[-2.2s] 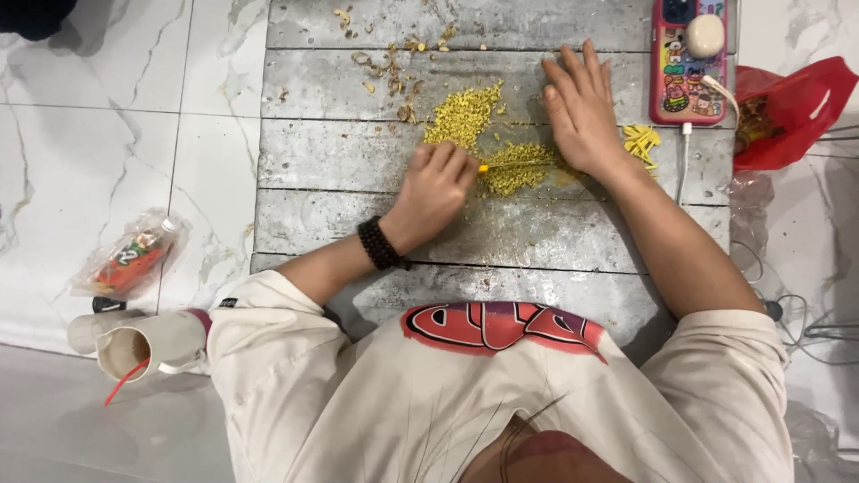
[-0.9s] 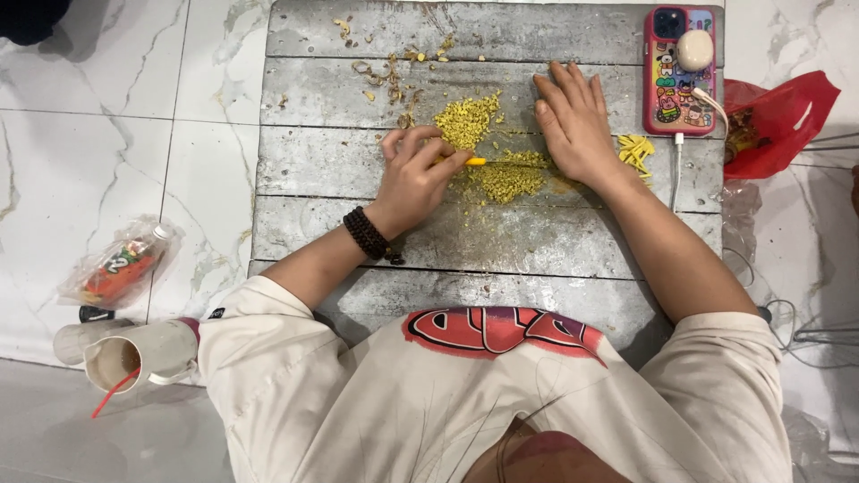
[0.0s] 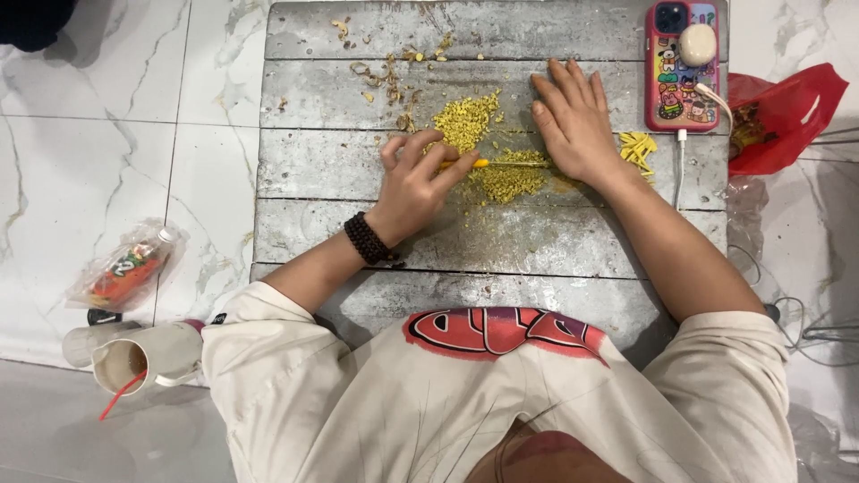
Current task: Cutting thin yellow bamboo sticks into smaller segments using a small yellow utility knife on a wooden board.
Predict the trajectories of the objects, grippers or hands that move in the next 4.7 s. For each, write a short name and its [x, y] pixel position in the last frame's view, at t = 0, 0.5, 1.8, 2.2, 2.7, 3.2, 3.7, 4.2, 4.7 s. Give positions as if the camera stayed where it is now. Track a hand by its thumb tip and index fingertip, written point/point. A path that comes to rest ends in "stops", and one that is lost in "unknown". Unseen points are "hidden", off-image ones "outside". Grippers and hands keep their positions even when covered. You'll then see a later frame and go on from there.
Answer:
small yellow-handled knife: [493, 164] [495, 161] [497, 150] [489, 137] [495, 165] [496, 172] [493, 179] [500, 179] [501, 187]
left hand: [456, 161]/[477, 152] [468, 156]/[479, 146] [460, 149]/[477, 140] [459, 141]/[468, 129] [463, 175]/[472, 157] [463, 184]/[481, 162] [463, 195]/[475, 175] [473, 190]/[479, 173] [480, 204]/[483, 186]
right hand: [535, 105]/[534, 74] [538, 103]/[534, 76] [556, 89]/[544, 69] [552, 85]/[554, 56] [536, 103]/[538, 67] stops

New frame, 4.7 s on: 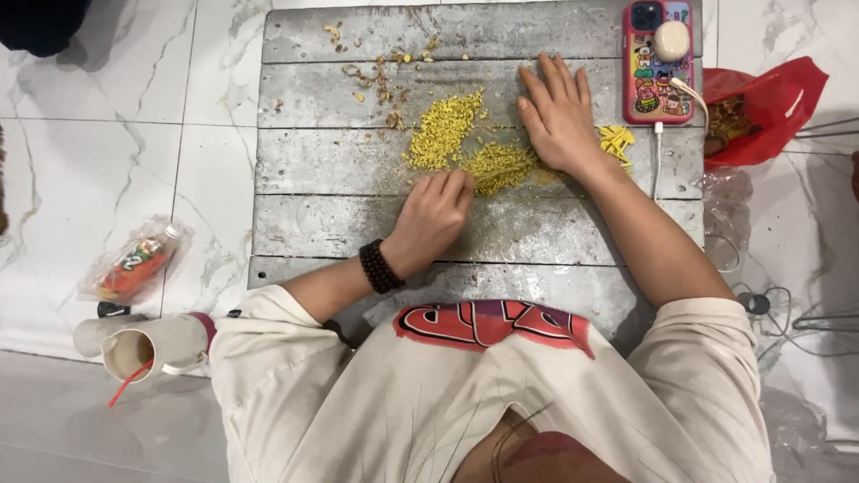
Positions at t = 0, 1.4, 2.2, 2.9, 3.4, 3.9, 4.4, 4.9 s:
small yellow-handled knife: [485, 178] [477, 159] stops
left hand: [465, 195]/[467, 178] [437, 177]/[458, 150] [442, 174]/[458, 150] [451, 168]/[462, 146] [455, 157]/[465, 141] [418, 166]/[447, 141] [430, 169]/[447, 154] [435, 159]/[446, 150]

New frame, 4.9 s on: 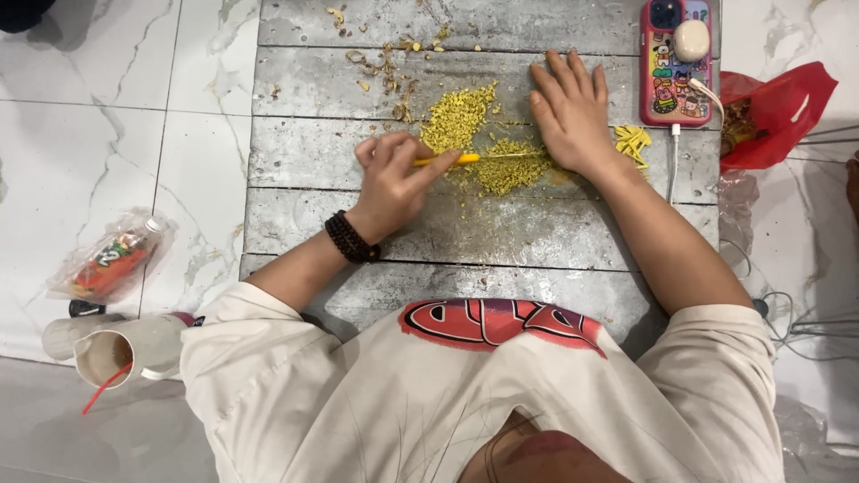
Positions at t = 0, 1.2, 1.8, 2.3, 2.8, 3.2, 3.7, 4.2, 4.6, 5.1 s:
small yellow-handled knife: [483, 157] [489, 169] [497, 175] [490, 180] [503, 194] [488, 190] [488, 170] [491, 166] [487, 166] [484, 181]
left hand: [439, 160]/[453, 151] [439, 187]/[460, 168] [449, 191]/[470, 176] [433, 202]/[465, 179] [460, 224]/[486, 208] [447, 222]/[480, 190] [442, 180]/[462, 169] [448, 174]/[465, 163] [440, 175]/[461, 163] [431, 197]/[458, 175]

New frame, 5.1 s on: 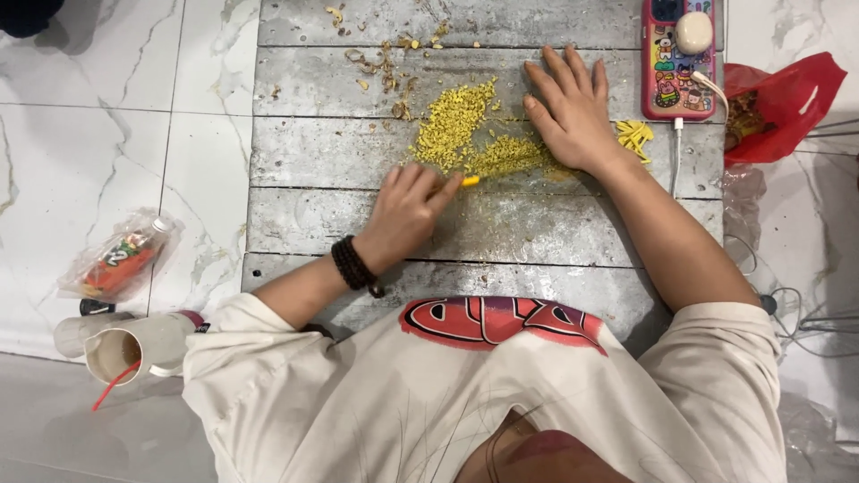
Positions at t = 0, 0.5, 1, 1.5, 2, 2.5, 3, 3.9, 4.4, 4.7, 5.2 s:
small yellow-handled knife: [485, 177] [486, 159] [480, 156] [479, 161] [485, 161] [479, 134] [455, 156] [483, 166] [486, 154] stops
left hand: [431, 193]/[458, 171] [445, 171]/[457, 154] [434, 165]/[455, 146] [422, 169]/[458, 148] [439, 170]/[461, 153] [431, 130]/[450, 121] [410, 180]/[430, 167] [435, 164]/[448, 161] [440, 147]/[455, 143] [445, 144]/[461, 136] [444, 150]/[456, 146]
right hand: [527, 99]/[527, 63] [529, 97]/[528, 61] [534, 88]/[532, 58] [534, 88]/[533, 58] [532, 90]/[533, 59] [552, 77]/[550, 70] [568, 169]/[569, 163] [563, 164]/[569, 165] [577, 164]/[579, 169] [576, 162]/[581, 168] [570, 163]/[580, 167]

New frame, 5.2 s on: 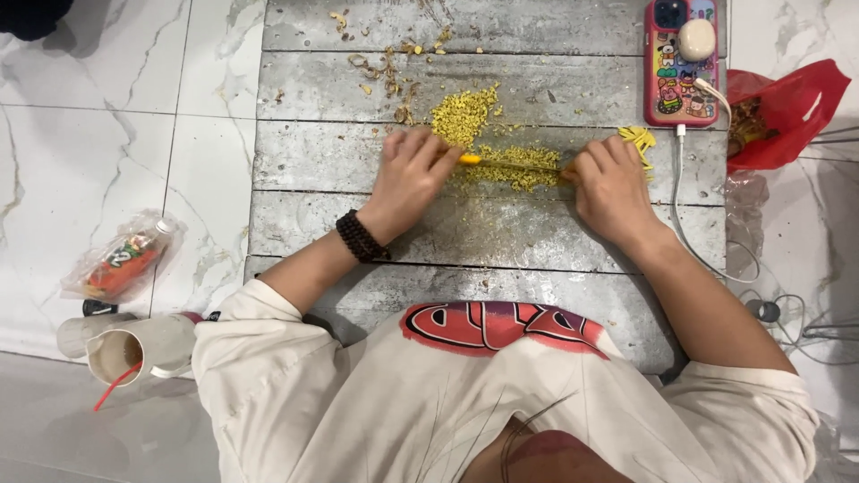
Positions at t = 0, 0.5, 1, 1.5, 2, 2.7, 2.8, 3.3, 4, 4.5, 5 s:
left hand: [445, 158]/[458, 154] [451, 158]/[461, 151] [446, 158]/[457, 156] [448, 155]/[459, 153] [454, 150]/[465, 147] [465, 162]/[468, 157] [454, 165]/[457, 159] [454, 165]/[458, 162] [448, 160]/[454, 156] stops
right hand: [571, 170]/[582, 175] [576, 168]/[586, 173] [566, 170]/[582, 174] [565, 167]/[579, 170] [567, 169]/[578, 172] [568, 170]/[576, 172] [569, 169]/[579, 171] [571, 169]/[577, 169] [561, 163]/[569, 166] [558, 163]/[568, 167] [561, 157]/[565, 156]

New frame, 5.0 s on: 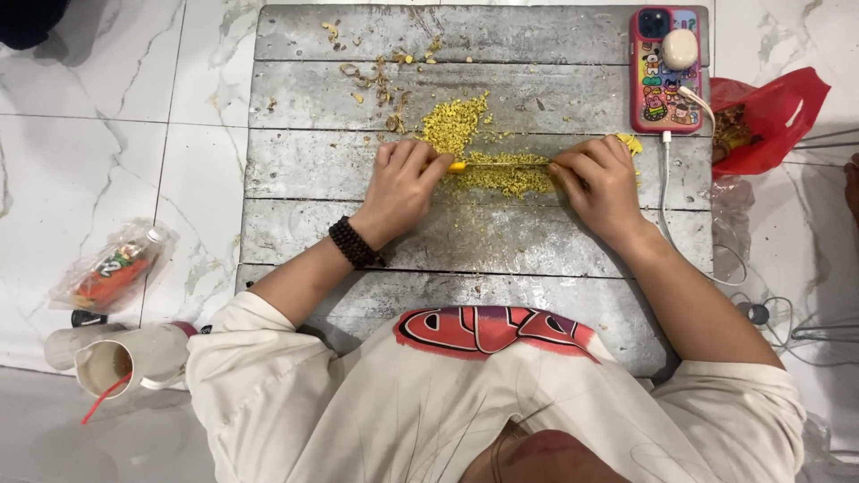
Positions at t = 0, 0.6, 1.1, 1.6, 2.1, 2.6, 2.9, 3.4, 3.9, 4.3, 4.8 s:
small yellow-handled knife: [474, 165] [442, 194] [491, 182] [495, 191] [493, 188] [460, 204] [442, 207] [484, 210] [456, 204] stops
left hand: [432, 166]/[448, 161] [414, 235]/[425, 202] [450, 214]/[484, 183] [457, 210]/[480, 190] [463, 210]/[478, 178] [432, 231]/[439, 200] [412, 231]/[422, 200] [458, 224]/[461, 243] [433, 220]/[414, 250] [418, 230]/[423, 232] [427, 233]/[424, 206]
right hand: [550, 164]/[554, 163] [559, 165]/[555, 147] [569, 161]/[563, 148] [569, 163]/[567, 159] [491, 233]/[480, 191] [492, 225]/[487, 175] [498, 211]/[508, 155] [478, 245]/[468, 205] [494, 215]/[501, 155] [504, 203]/[521, 143] [513, 206]/[514, 166]

